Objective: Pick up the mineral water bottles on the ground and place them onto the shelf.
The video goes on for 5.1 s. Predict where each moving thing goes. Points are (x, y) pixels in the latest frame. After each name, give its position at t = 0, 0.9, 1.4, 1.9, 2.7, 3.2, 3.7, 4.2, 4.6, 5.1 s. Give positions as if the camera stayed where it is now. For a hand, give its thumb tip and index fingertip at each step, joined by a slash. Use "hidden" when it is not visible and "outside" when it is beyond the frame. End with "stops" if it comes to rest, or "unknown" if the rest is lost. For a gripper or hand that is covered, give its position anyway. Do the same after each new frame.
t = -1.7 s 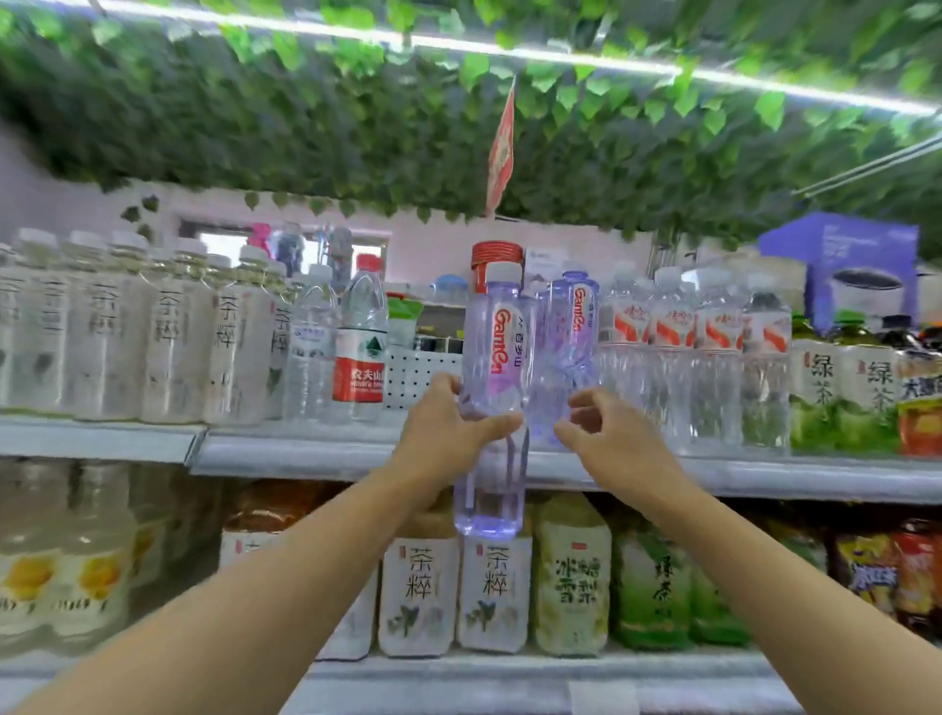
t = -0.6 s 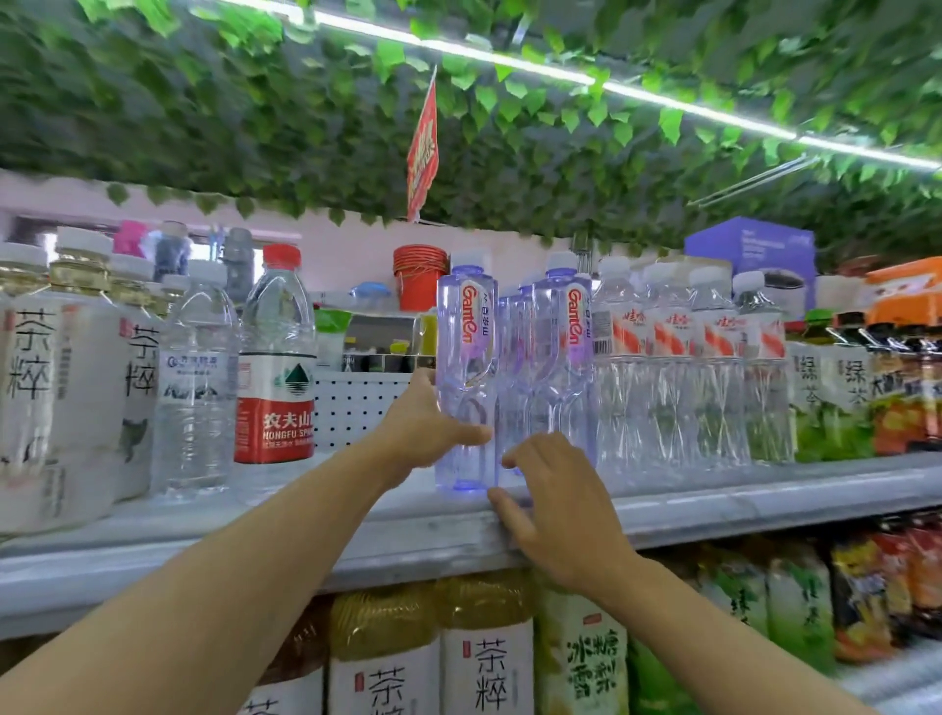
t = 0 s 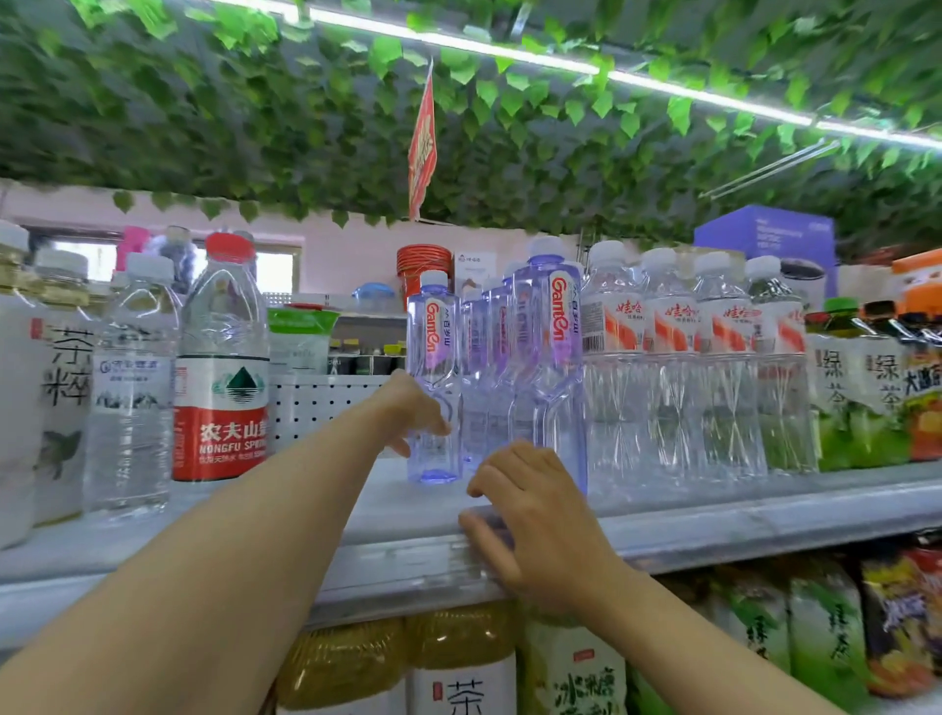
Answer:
purple Ganten water bottle: (433, 380) (439, 380) (438, 379) (452, 378) stops
left hand: (450, 431)/(418, 398) (457, 432)/(436, 401) (461, 428)/(437, 403) (449, 454)/(415, 393) outside outside outside outside outside outside
right hand: (460, 509)/(475, 503) (462, 512)/(475, 498) (465, 513)/(476, 502) (477, 515)/(482, 498) outside outside outside outside outside outside

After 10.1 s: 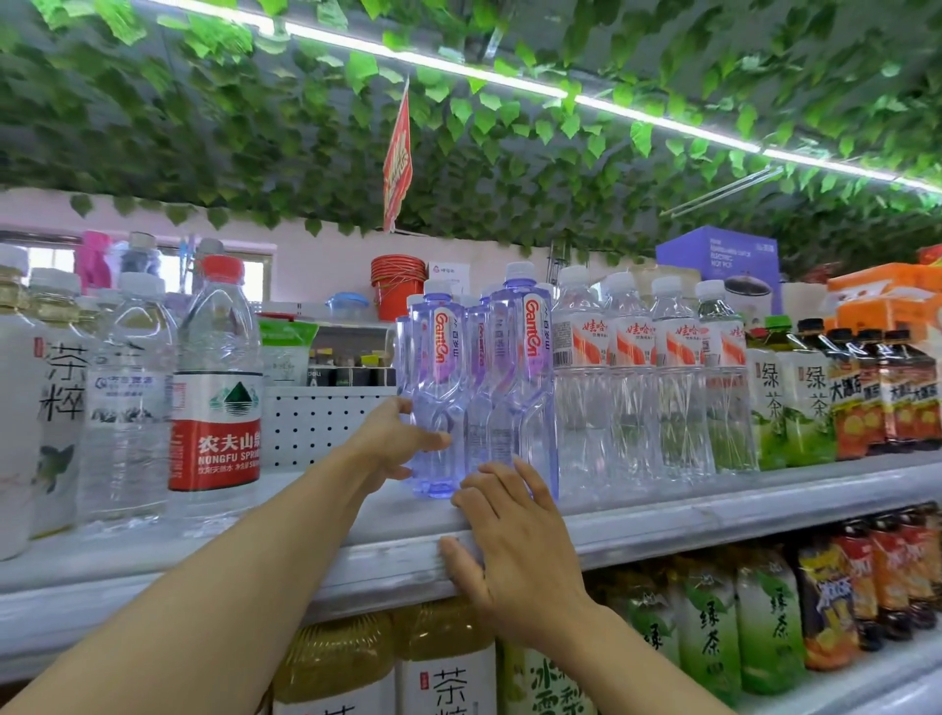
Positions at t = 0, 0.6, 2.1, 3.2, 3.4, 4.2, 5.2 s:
left hand: (450, 440)/(427, 410) (397, 436)/(385, 414) (398, 454)/(399, 434) outside outside unknown
right hand: (441, 534)/(458, 518) (399, 470)/(422, 451) (409, 471)/(422, 459) outside outside outside outside

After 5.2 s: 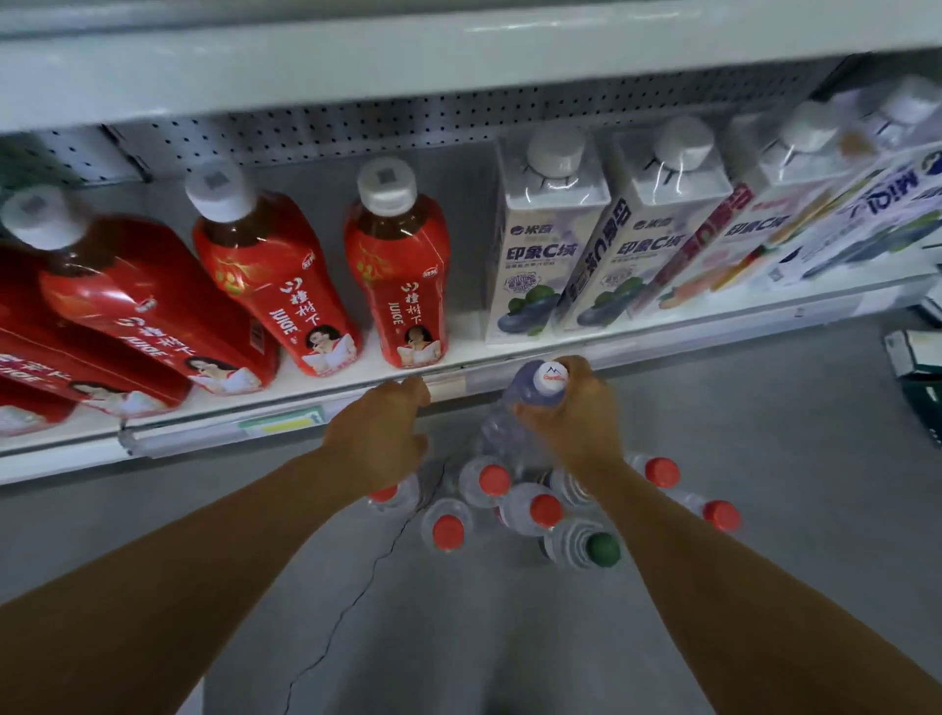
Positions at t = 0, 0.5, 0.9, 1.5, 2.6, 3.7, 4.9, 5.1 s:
purple Ganten water bottle: (523, 408) outside hidden hidden hidden hidden hidden hidden
left hand: (426, 433)/(425, 397) (662, 389)/(643, 154) unknown
right hand: (517, 393)/(547, 372) outside unknown

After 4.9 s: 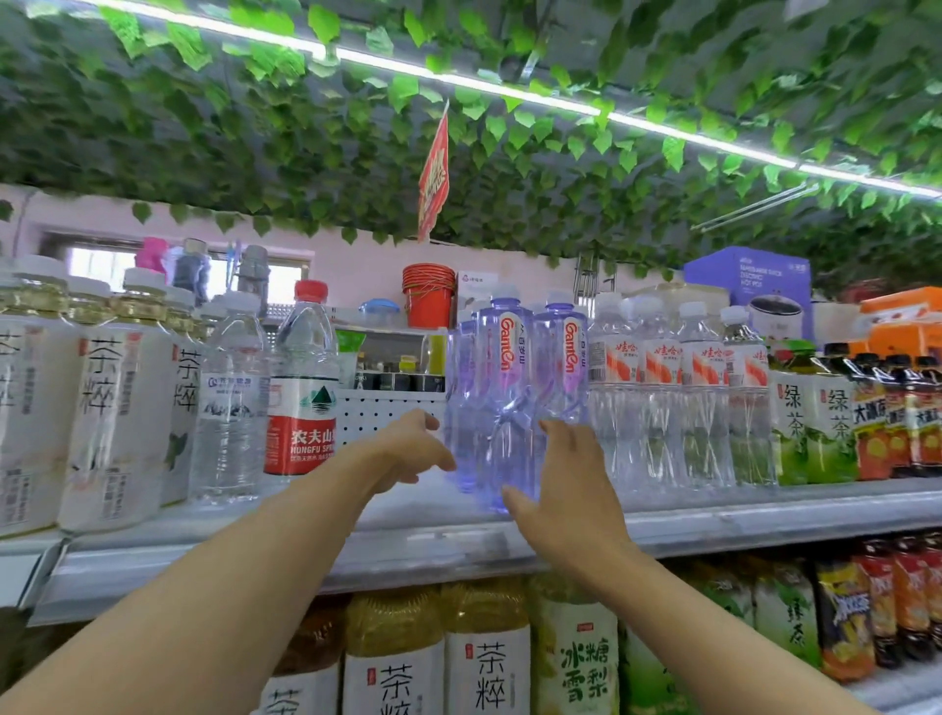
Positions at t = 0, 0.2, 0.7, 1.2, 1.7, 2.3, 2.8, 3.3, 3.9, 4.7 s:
red-capped Nongfu Spring water bottle: (303, 391) (303, 391) (303, 391) (303, 391) (303, 391) (303, 391) (303, 391) (307, 390) (320, 391) (422, 394)
left hand: (451, 465)/(437, 427) (472, 445)/(454, 422) (486, 441)/(473, 440) (479, 448)/(481, 439) (458, 439)/(451, 421) (458, 447)/(467, 431) (442, 438)/(416, 412) (341, 454)/(309, 414) (312, 457)/(286, 424) (435, 462)/(429, 447)
right hand: (500, 475)/(534, 410) (475, 458)/(524, 389) (463, 458)/(520, 382) (463, 454)/(522, 382) (459, 458)/(522, 384) (462, 462)/(517, 388) (466, 459)/(524, 390) (422, 494)/(461, 422) (351, 452)/(395, 392) (454, 470)/(501, 406)

